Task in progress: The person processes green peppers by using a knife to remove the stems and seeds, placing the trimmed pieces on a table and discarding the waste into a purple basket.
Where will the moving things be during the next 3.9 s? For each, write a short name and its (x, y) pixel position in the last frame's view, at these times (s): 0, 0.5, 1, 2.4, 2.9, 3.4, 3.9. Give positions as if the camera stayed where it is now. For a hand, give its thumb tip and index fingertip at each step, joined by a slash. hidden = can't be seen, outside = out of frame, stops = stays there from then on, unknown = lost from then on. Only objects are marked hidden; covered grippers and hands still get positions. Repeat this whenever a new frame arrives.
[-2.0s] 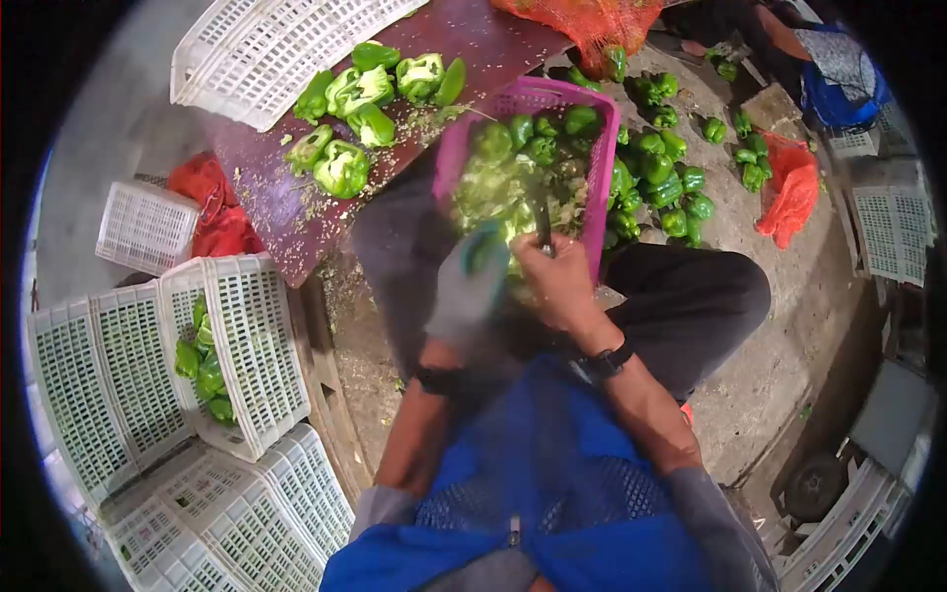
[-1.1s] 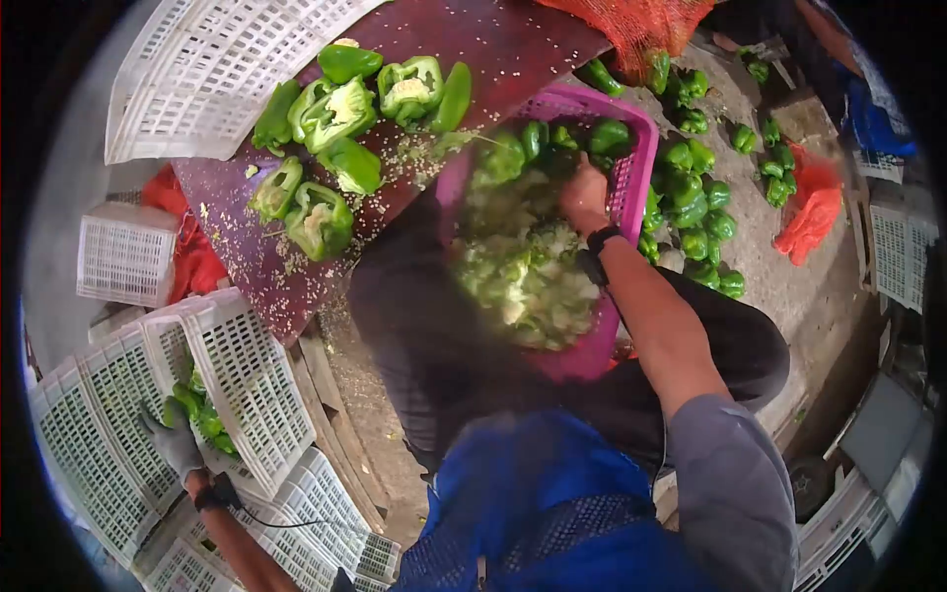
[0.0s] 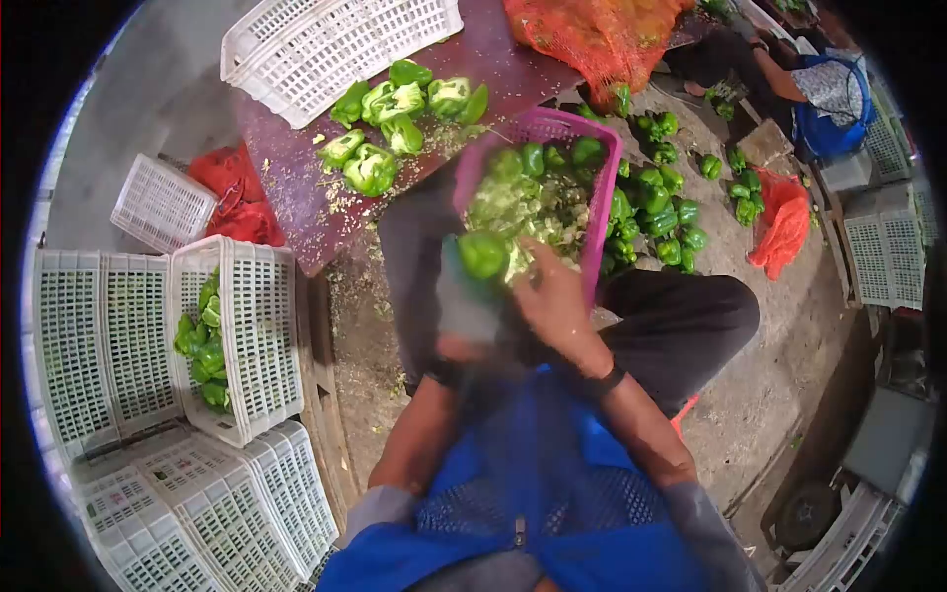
curved knife: (516, 246) hidden hidden (397, 79) (446, 135) (503, 208) (533, 240)
green pepper: (482, 255) (494, 263) (455, 224) (380, 170) (425, 202) (472, 251) (459, 253)
left hand: (480, 249)/(483, 241) (471, 252)/(485, 238) (445, 223)/(449, 211) (363, 162)/(378, 151) (401, 182)/(417, 168) (490, 255)/(474, 222) (493, 262)/(457, 225)
right hand: (516, 276)/(525, 242) (508, 298)/(526, 239) (483, 267)/(486, 197) (393, 113)/(408, 97) (432, 206)/(418, 177) (481, 231)/(489, 229) (530, 262)/(519, 271)

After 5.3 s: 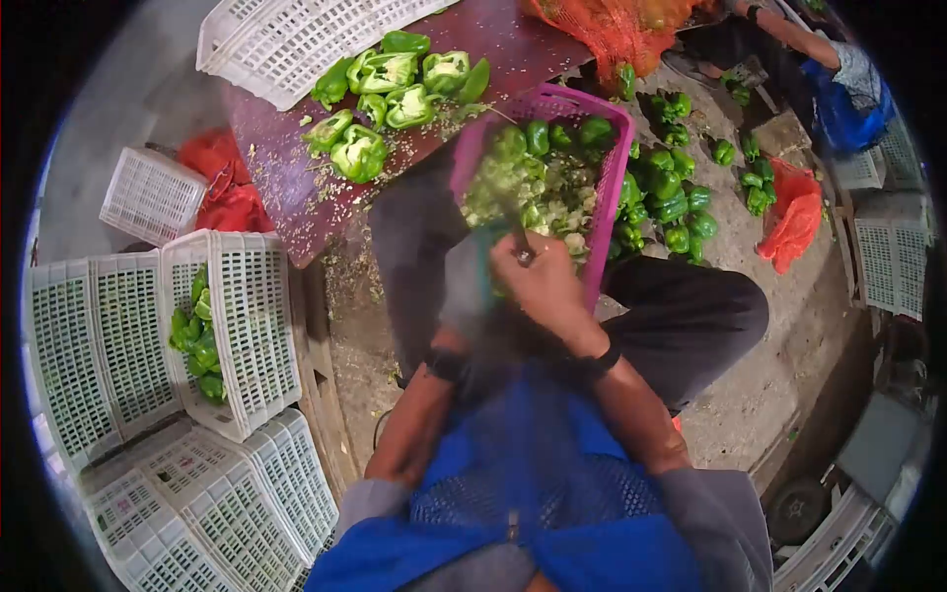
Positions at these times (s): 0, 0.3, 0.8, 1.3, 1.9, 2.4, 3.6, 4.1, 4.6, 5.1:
curved knife: (516, 231) (547, 214) hidden hidden hidden hidden hidden hidden (411, 43) (389, 184)
green pepper: (496, 266) (470, 245) (269, 269) (181, 301) hidden hidden hidden hidden hidden hidden
large green pepper: hidden hidden hidden hidden (480, 265) (454, 265) (446, 190) (390, 143) (376, 164) (402, 205)
green pepper half: hidden hidden hidden hidden hidden hidden hidden (416, 115) (364, 106) (365, 106)
left hand: (511, 251)/(504, 229) (458, 222)/(454, 198) (277, 264)/(266, 243) (197, 305)/(180, 300) (423, 285)/(444, 234) (409, 253)/(444, 238) (423, 188)/(404, 173) (375, 151)/(377, 133) (334, 162)/(366, 138) (409, 206)/(406, 181)
right hand: (494, 250)/(499, 252) (537, 237)/(536, 243) (522, 172)/(529, 173) (529, 150)/(533, 154) (526, 239)/(521, 224) (506, 295)/(513, 240) (471, 233)/(492, 160) (419, 160)/(427, 164) (395, 79)/(400, 85) (408, 193)/(405, 183)

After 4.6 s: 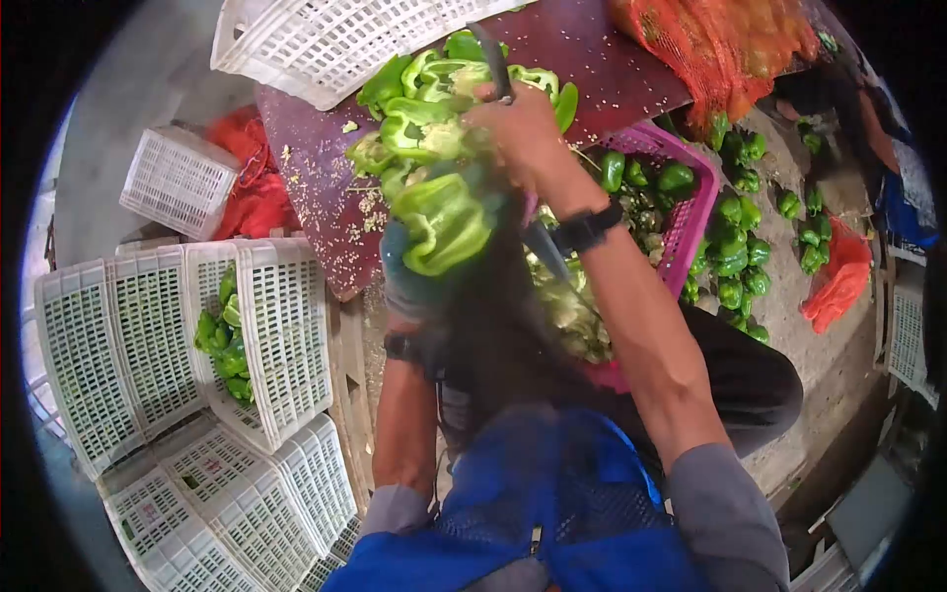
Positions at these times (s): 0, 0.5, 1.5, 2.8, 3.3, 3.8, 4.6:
curved knife: (494, 64) (461, 266) hidden (614, 255) (586, 348) (582, 259) (563, 118)
large green pepper: (441, 223) (471, 283) (258, 335) hidden hidden hidden hidden
green pepper: (676, 181) (676, 181) (676, 180) (563, 300) (550, 299) (578, 301) (472, 225)
left hand: (390, 219)/(429, 182) (482, 291)/(478, 251) (278, 336)/(248, 300) (527, 320)/(510, 269) (532, 302)/(545, 281) (593, 329)/(588, 297) (482, 239)/(482, 193)
right hand: (470, 112)/(476, 119) (482, 279)/(480, 267) (677, 194)/(681, 177) (586, 299)/(589, 286) (591, 376)/(609, 330) (588, 346)/(626, 294) (537, 161)/(539, 175)

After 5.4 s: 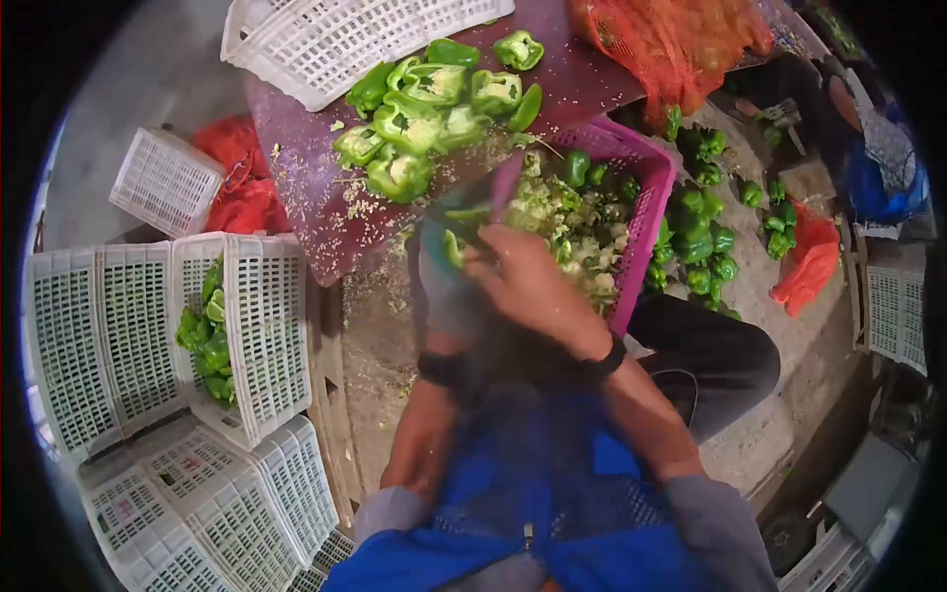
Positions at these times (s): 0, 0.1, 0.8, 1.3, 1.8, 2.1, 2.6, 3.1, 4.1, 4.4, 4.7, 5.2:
curved knife: (465, 231) (469, 240) (537, 261) (584, 277) (565, 278) hidden hidden hidden (642, 258) (621, 294) (599, 329) hidden
green pepper: (462, 237) (468, 247) (521, 277) (534, 283) (543, 282) (442, 267) (238, 296) (196, 310) hidden hidden hidden hidden
large green pepper: hidden hidden hidden hidden hidden hidden hidden hidden (572, 307) (549, 338) (536, 334) (558, 333)
left hand: (448, 228)/(461, 200) (453, 236)/(458, 204) (549, 289)/(525, 236) (529, 273)/(539, 238) (541, 270)/(541, 250) (452, 254)/(455, 232) (252, 298)/(240, 271) (215, 331)/(195, 311) (558, 323)/(568, 275) (555, 349)/(552, 301) (558, 350)/(542, 305) (548, 323)/(548, 284)
right hand: (473, 265)/(477, 253) (477, 276)/(481, 266) (530, 282)/(534, 276) (563, 287)/(572, 273) (546, 292)/(550, 293) (580, 270)/(586, 277) (580, 179)/(569, 151) (565, 180)/(576, 149) (607, 311)/(598, 266) (543, 376)/(563, 325) (591, 366)/(599, 331) (576, 365)/(606, 314)

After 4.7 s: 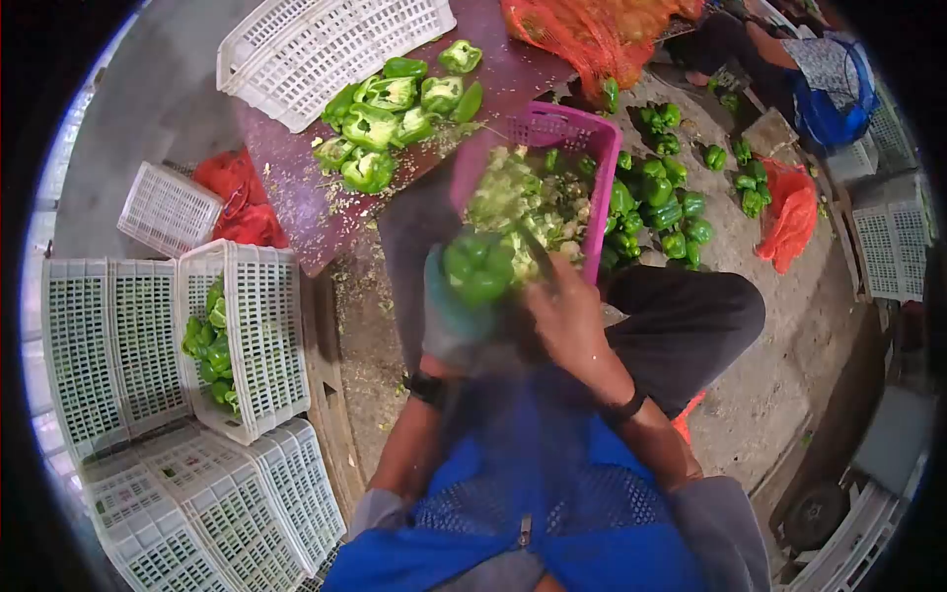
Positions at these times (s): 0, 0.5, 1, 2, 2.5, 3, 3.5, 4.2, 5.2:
curved knife: (534, 250) hidden hidden (443, 91) (425, 110) hidden hidden (570, 185) (508, 236)
large green pepper: (479, 266) (504, 268) (485, 239) (408, 153) (407, 162) (426, 211) (454, 241) (480, 249) (494, 278)
green pepper half: hidden hidden hidden (431, 99) (444, 72) stops
left hand: (504, 281)/(479, 238) (490, 257)/(489, 227) (480, 236)/(459, 215) (381, 148)/(398, 135) (415, 166)/(396, 149) (421, 202)/(416, 179) (478, 256)/(446, 195) (474, 233)/(477, 199) (496, 234)/(509, 218)
right hand: (533, 287)/(535, 253) (527, 299)/(545, 243) (516, 271)/(524, 211) (439, 111)/(446, 122) (417, 134)/(429, 141) (450, 205)/(444, 176) (475, 252)/(466, 218) (539, 214)/(539, 215) (493, 265)/(505, 285)

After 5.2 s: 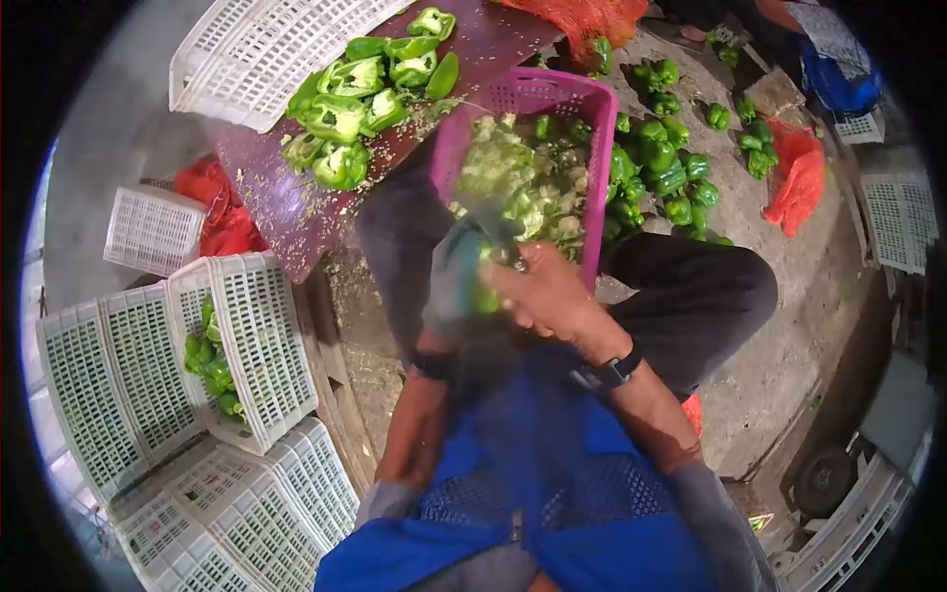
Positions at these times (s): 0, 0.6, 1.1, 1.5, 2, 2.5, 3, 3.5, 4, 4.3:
curved knife: (497, 235) (567, 215) (520, 237) (521, 234) (525, 223) (535, 229) (546, 237) (490, 228) (602, 183) (581, 200)
large green pepper: (485, 281) (453, 227) (474, 246) (492, 250) (484, 245) (483, 245) (481, 244) (494, 260) (489, 246) (370, 224)
left hand: (483, 234)/(497, 210) (457, 216)/(465, 194) (467, 224)/(454, 180) (486, 236)/(487, 205) (481, 228)/(482, 195) (494, 266)/(478, 218) (485, 241)/(475, 208) (531, 264)/(509, 217) (518, 243)/(500, 210) (356, 208)/(339, 182)
right hand: (482, 271)/(498, 290) (552, 240)/(582, 204) (503, 265)/(504, 252) (494, 266)/(505, 259) (499, 256)/(495, 262) (493, 300)/(481, 269) (512, 284)/(508, 277) (501, 246)/(514, 240) (564, 209)/(562, 223) (562, 228)/(562, 233)

